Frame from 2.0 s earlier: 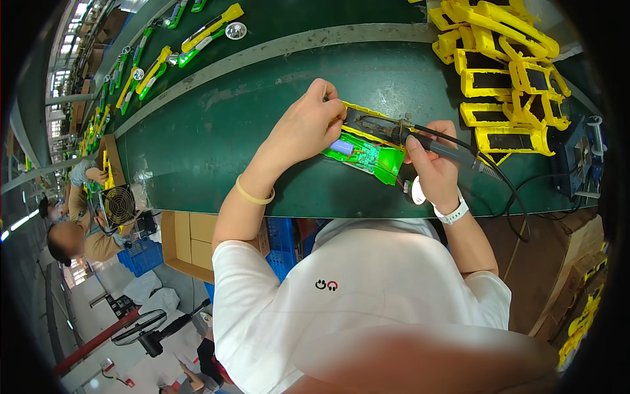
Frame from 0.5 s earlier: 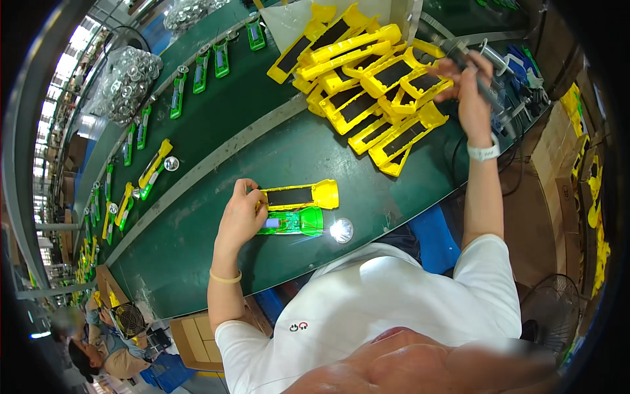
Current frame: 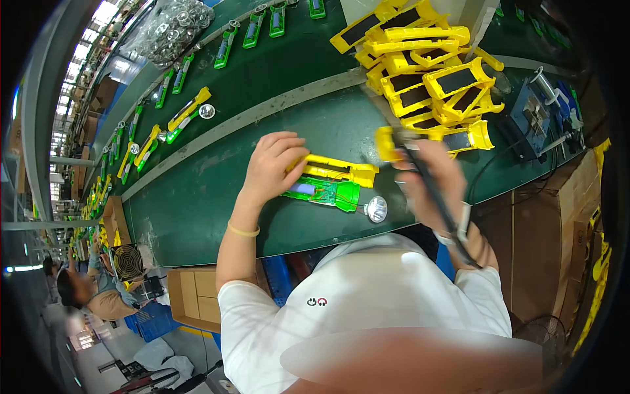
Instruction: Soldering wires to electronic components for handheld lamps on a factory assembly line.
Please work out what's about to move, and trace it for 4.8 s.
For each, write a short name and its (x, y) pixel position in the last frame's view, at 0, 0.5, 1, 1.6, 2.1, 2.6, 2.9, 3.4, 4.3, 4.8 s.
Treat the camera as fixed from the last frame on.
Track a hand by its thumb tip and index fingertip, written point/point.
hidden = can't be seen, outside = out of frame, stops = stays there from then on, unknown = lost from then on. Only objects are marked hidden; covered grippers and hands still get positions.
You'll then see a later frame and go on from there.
soldering iron with solder feed tube: (421, 172) (432, 158) (394, 157) (398, 150) (436, 155) (407, 176) (401, 178) (408, 174) (408, 178) (419, 169)
yellow lamp shell with solar panel: (335, 169) (247, 106) (242, 85) stops
green lamp body with circuit board and reflector: (323, 192) (256, 121) (245, 94) stops
yellow lamp shell with solar panel: (396, 144) (373, 147) (342, 144) (336, 162) (328, 151) stops
green lamp body with circuit board and reflector: (253, 30) (253, 30) (253, 30) (322, 186) (323, 173) stops
left hand: (303, 167)/(304, 155) (245, 143)/(238, 124) (259, 42)/(241, 36) (295, 194)/(301, 166) (324, 188)/(326, 173) (325, 181)/(325, 177) (324, 181)/(324, 177) (326, 181)/(322, 174) (318, 188)/(331, 179) (318, 187)/(331, 178)
right hand: (401, 176)/(411, 143) (420, 159)/(425, 143) (390, 165)/(383, 162) (394, 156)/(390, 144) (435, 155)/(435, 139) (387, 178)/(399, 169) (382, 182)/(393, 172) (396, 175)/(404, 166) (392, 179)/(401, 171) (407, 169)/(413, 161)

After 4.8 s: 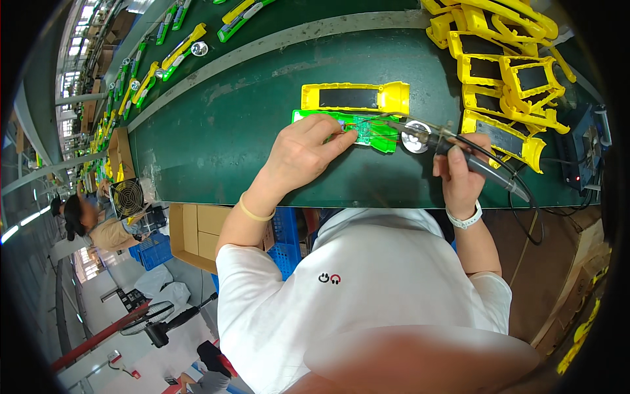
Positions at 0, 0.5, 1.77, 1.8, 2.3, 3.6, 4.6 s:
soldering iron with solder feed tube: (463, 156) (478, 152) (456, 122) (454, 121) (457, 104) (424, 123) (584, 118)
yellow lamp shell with solar panel: (354, 98) (354, 98) (358, 103) (358, 103) (357, 102) (356, 107) (360, 119)
left hand: (335, 142)/(353, 135) (375, 122)/(377, 114) (363, 116)/(367, 110) (363, 116)/(367, 110) (365, 113)/(364, 109) (325, 109)/(330, 103) (314, 111)/(317, 108)
right hand: (449, 152)/(458, 143) (476, 148)/(478, 138) (432, 119)/(445, 112) (430, 119)/(443, 112) (440, 98)/(448, 87) (393, 118)/(407, 109) (584, 114)/(586, 100)

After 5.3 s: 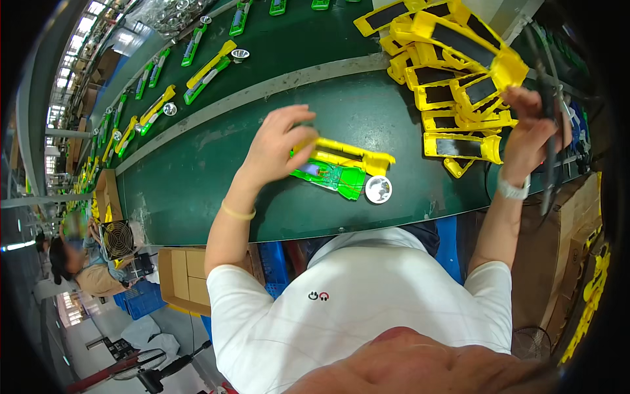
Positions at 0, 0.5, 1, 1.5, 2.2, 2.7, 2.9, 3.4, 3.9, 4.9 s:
soldering iron with solder feed tube: (547, 108) (418, 144) (417, 139) (426, 135) (462, 171) (438, 172) (433, 175) (435, 171) (440, 171) (440, 172)
yellow lamp shell with solar panel: (346, 157) (293, 74) (249, 47) stops
green lamp body with circuit board and reflector: (327, 175) (290, 87) (273, 51) stops
yellow lamp shell with solar panel: (470, 47) (355, 132) (351, 134) (350, 124) (353, 130) stops
green lamp body with circuit board and reflector: (240, 17) (240, 17) (240, 17) (325, 133) (348, 159) stops
left hand: (314, 150)/(317, 137) (277, 103)/(269, 78) (255, 20)/(233, 16) (290, 144)/(279, 127) (323, 169)/(322, 140) (350, 168)/(352, 161) (344, 165)/(346, 158) (346, 166)/(347, 160) (327, 179)/(319, 172) (344, 170)/(353, 163)
right hand: (552, 125)/(548, 103) (406, 145)/(409, 127) (408, 145)/(407, 133) (418, 128)/(413, 117) (459, 171)/(460, 154) (421, 170)/(431, 163) (415, 174)/(425, 168) (420, 171)/(428, 162) (428, 167)/(435, 162) (429, 167)/(436, 162)

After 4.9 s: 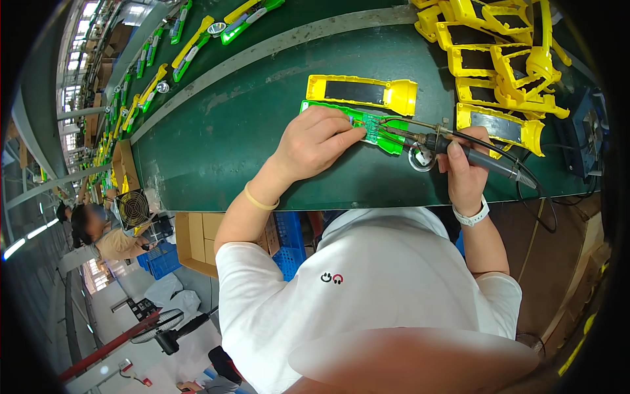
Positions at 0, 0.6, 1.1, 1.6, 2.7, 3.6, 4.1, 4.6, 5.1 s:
soldering iron with solder feed tube: (463, 153) (452, 155) (481, 148) (485, 148) (463, 108) (462, 96) (470, 113) (432, 107) (423, 105)
yellow lamp shell with solar panel: (361, 94) (361, 94) (361, 94) (361, 94) (365, 97) (371, 103) (380, 103) (367, 99) (367, 97)
left hand: (349, 140)/(358, 132) (346, 144)/(359, 136) (381, 142)/(395, 124) (390, 131)/(393, 126) (374, 101)/(369, 102) (384, 107)/(377, 104) (351, 118)/(346, 102) (334, 96)/(337, 92) (341, 99)/(341, 93)
right hand: (450, 145)/(458, 139) (432, 150)/(442, 146) (482, 142)/(483, 133) (488, 143)/(487, 134) (436, 105)/(448, 101) (432, 82)/(440, 76) (452, 108)/(463, 97) (405, 105)/(420, 96) (397, 105)/(411, 99)

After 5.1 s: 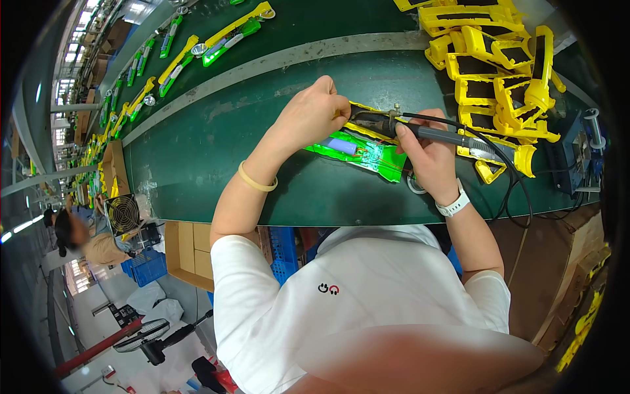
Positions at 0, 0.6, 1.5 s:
soldering iron with solder feed tube: (423, 132) (579, 176) (445, 154)
yellow lamp shell with solar panel: (369, 121) (374, 130) (343, 155)
green lamp body with circuit board and reflector: (357, 153) (357, 153) (335, 179)
yellow lamp shell with solar panel: (541, 66) (541, 66) (395, 101)
left hand: (342, 121)/(343, 115) (333, 122)/(332, 117) (311, 177)/(302, 158)
right hand: (399, 131)/(412, 125) (577, 173)/(586, 167) (428, 162)/(435, 131)

